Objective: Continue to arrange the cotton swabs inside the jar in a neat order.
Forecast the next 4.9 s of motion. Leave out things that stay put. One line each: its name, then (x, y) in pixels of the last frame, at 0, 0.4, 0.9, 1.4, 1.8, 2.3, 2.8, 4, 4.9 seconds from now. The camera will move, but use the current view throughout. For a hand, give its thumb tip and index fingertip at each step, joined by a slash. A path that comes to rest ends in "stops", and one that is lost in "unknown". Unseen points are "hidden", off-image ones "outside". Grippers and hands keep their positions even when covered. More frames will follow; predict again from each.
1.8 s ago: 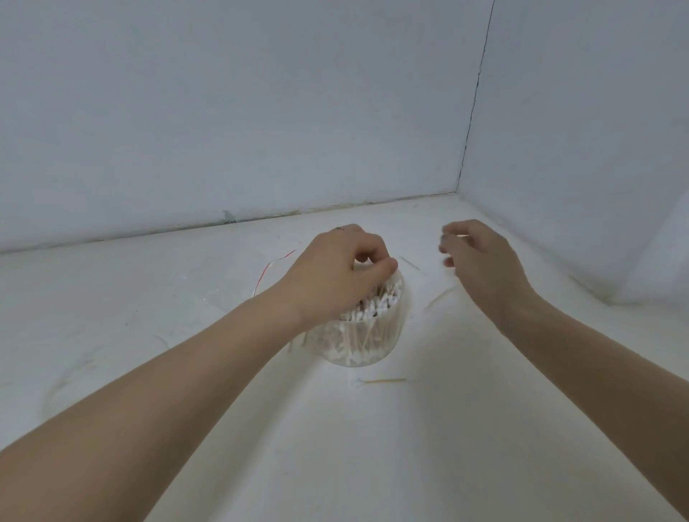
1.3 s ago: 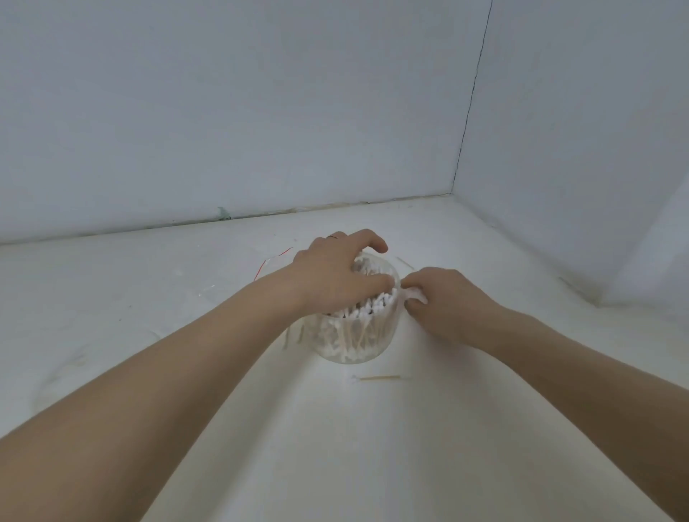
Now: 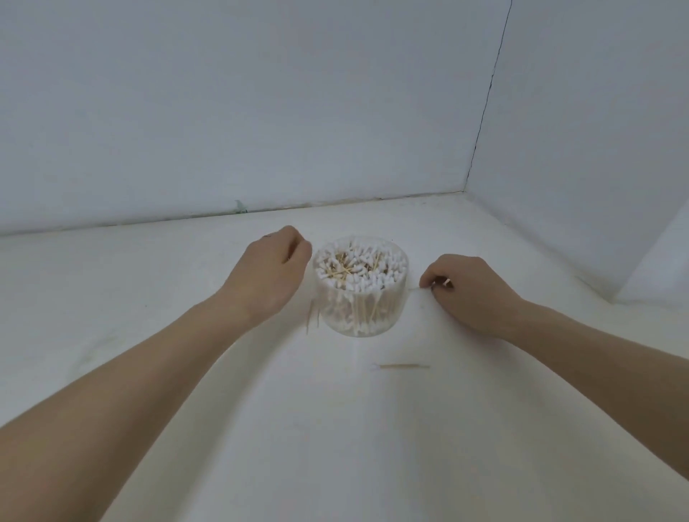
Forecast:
small bunch of wooden cotton swabs: (401, 366) (401, 366) (401, 366) (401, 366) (401, 366) (370, 378) (365, 385) (366, 368) (372, 278)
pair of wooden cotton swabs: (313, 315) (315, 330) (317, 350) (319, 369) (329, 376) (342, 375) hidden hidden hidden
left hand: (303, 244)/(304, 263) (334, 323)/(316, 309) (298, 320)/(307, 322) (293, 364)/(313, 353) (369, 419)/(325, 356) (352, 404)/(333, 364) (345, 397)/(351, 338) (351, 373)/(348, 366) (351, 282)/(343, 302)
right hand: (444, 283)/(424, 287) (436, 337)/(410, 342) (423, 367)/(407, 344) (418, 360)/(388, 357) (425, 366)/(401, 350) (413, 350)/(378, 361) (398, 350)/(364, 356) (383, 378)/(358, 360) (378, 245)/(363, 279)

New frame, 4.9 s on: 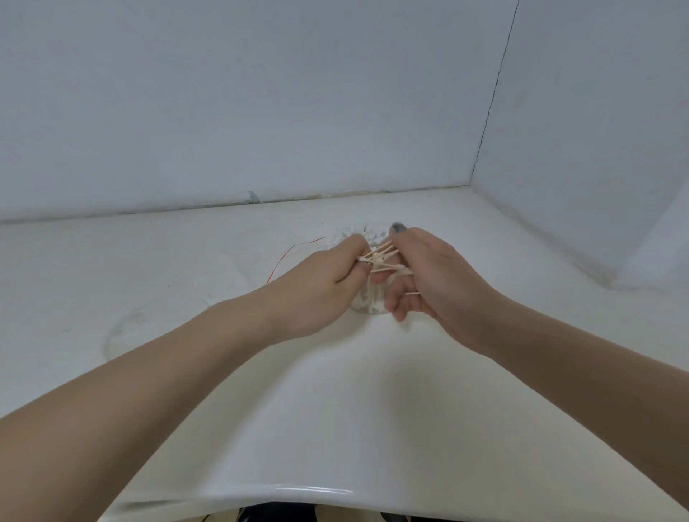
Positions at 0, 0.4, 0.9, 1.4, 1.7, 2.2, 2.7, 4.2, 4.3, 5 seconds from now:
clear plastic jar of cotton swabs: (372, 282) (372, 282) (372, 282) (372, 282) (372, 282) (372, 282) (372, 282) (381, 271) stops
small bunch of wooden cotton swabs: (384, 258) (389, 204) (373, 175) (355, 189) (356, 200) (355, 201) (347, 201) hidden hidden hidden
left hand: (366, 259)/(359, 277) (385, 215)/(393, 238) (368, 186)/(361, 209) (329, 184)/(334, 203) (337, 221)/(353, 225) (341, 227)/(351, 226) (349, 236)/(351, 228) (363, 217)/(371, 239) (364, 239)/(370, 242) (371, 229)/(375, 240)
right hand: (392, 225)/(377, 257) (396, 182)/(398, 199) (382, 163)/(388, 183) (374, 190)/(380, 203) (371, 201)/(369, 213) (366, 200)/(370, 212) (353, 210)/(360, 219) (394, 209)/(385, 209) (386, 218)/(388, 205) (381, 242)/(385, 222)

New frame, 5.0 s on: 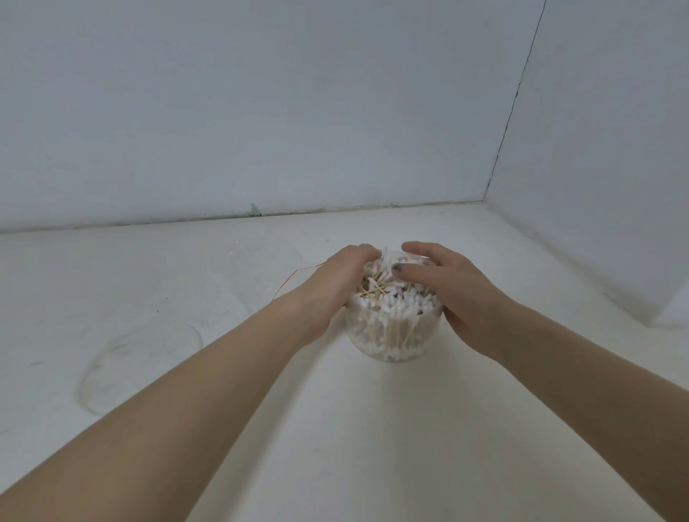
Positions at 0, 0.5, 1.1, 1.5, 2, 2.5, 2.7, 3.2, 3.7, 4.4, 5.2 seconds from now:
clear plastic jar of cotton swabs: (394, 308) (397, 307) (450, 313) (452, 308) (443, 303) (431, 301) (431, 301) (431, 301) (431, 301) (431, 301) (425, 303)
wooden cotton swabs: hidden hidden hidden (391, 273) (401, 242) (415, 199) (444, 210) (423, 247) (412, 255) hidden hidden
left hand: (383, 256)/(387, 267) (410, 274)/(386, 263) (449, 278)/(425, 267) (353, 259)/(365, 258) (381, 264)/(380, 267) (398, 207)/(397, 220) (425, 217)/(426, 229) (388, 222)/(401, 236) (392, 232)/(413, 255) (443, 251)/(417, 240) (421, 258)/(416, 257)
right hand: (395, 272)/(398, 247) (417, 257)/(393, 268) (470, 252)/(443, 261) (484, 251)/(460, 263) (463, 247)/(444, 259) (455, 188)/(444, 198) (452, 180)/(434, 200) (426, 225)/(425, 241) (413, 231)/(427, 262) (468, 216)/(445, 225) (476, 215)/(435, 231)

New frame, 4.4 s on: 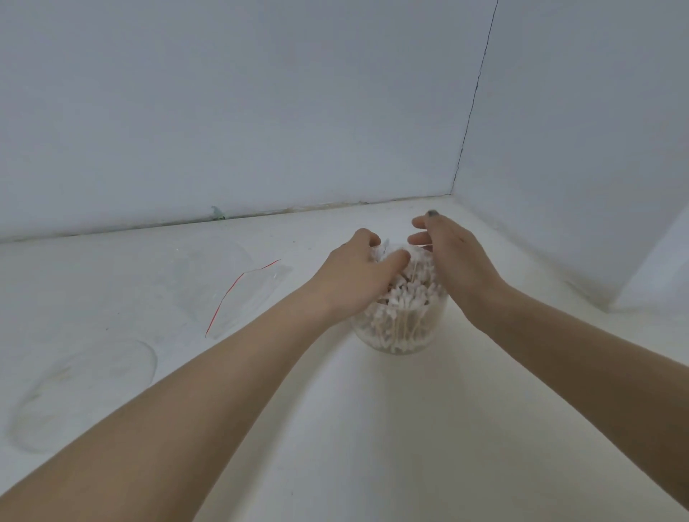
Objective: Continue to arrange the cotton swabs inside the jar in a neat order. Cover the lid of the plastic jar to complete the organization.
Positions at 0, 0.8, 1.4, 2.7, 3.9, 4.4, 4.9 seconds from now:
clear plastic jar of cotton swabs: (399, 302) (392, 303) (390, 302) (312, 339) (285, 363) stops
round clear plastic lid: (83, 394) (83, 394) (83, 394) (83, 394) (90, 313) (284, 306) (280, 321)
left hand: (406, 249)/(382, 239) (385, 257)/(381, 256) (374, 257)/(382, 252) (287, 268)/(289, 313) (58, 241)/(51, 277) (217, 259)/(238, 277) (220, 276)/(237, 289)
right hand: (430, 212)/(408, 222) (438, 210)/(399, 229) (412, 213)/(377, 233) (346, 253)/(323, 265) (334, 241)/(316, 267) (322, 241)/(306, 257) (321, 274)/(305, 281)

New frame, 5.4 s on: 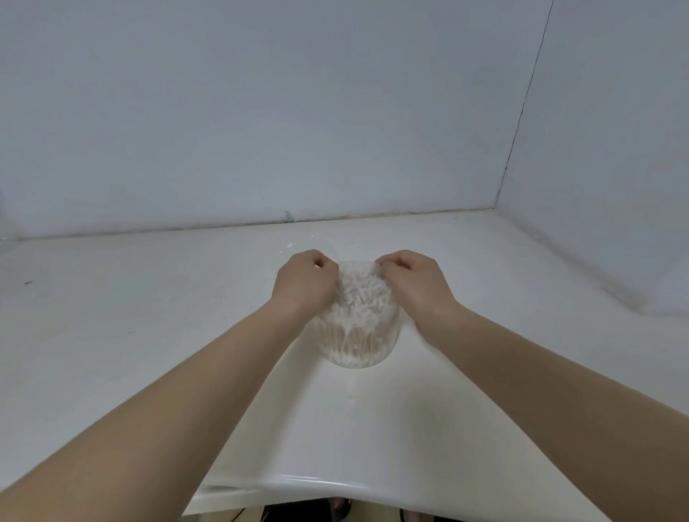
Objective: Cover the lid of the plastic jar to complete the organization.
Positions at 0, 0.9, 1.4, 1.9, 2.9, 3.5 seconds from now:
clear plastic jar of cotton swabs: (357, 321) (357, 321) (364, 326) (364, 327) (391, 261) (373, 260)
round clear plastic lid: (357, 294) (361, 295) (363, 297) (363, 291) (391, 244) (373, 239)
clear zip bag with red stripe: (301, 245) (301, 245) (301, 245) (301, 245) (301, 245) (328, 253)
left hand: (322, 266)/(335, 274) (335, 268)/(343, 255) (368, 292)/(357, 274) (367, 273)/(361, 267) (371, 207)/(371, 215) (311, 241)/(310, 259)
right hand: (387, 269)/(371, 267) (380, 268)/(361, 271) (382, 274)/(363, 281) (377, 251)/(355, 271) (419, 213)/(401, 234) (385, 208)/(378, 217)

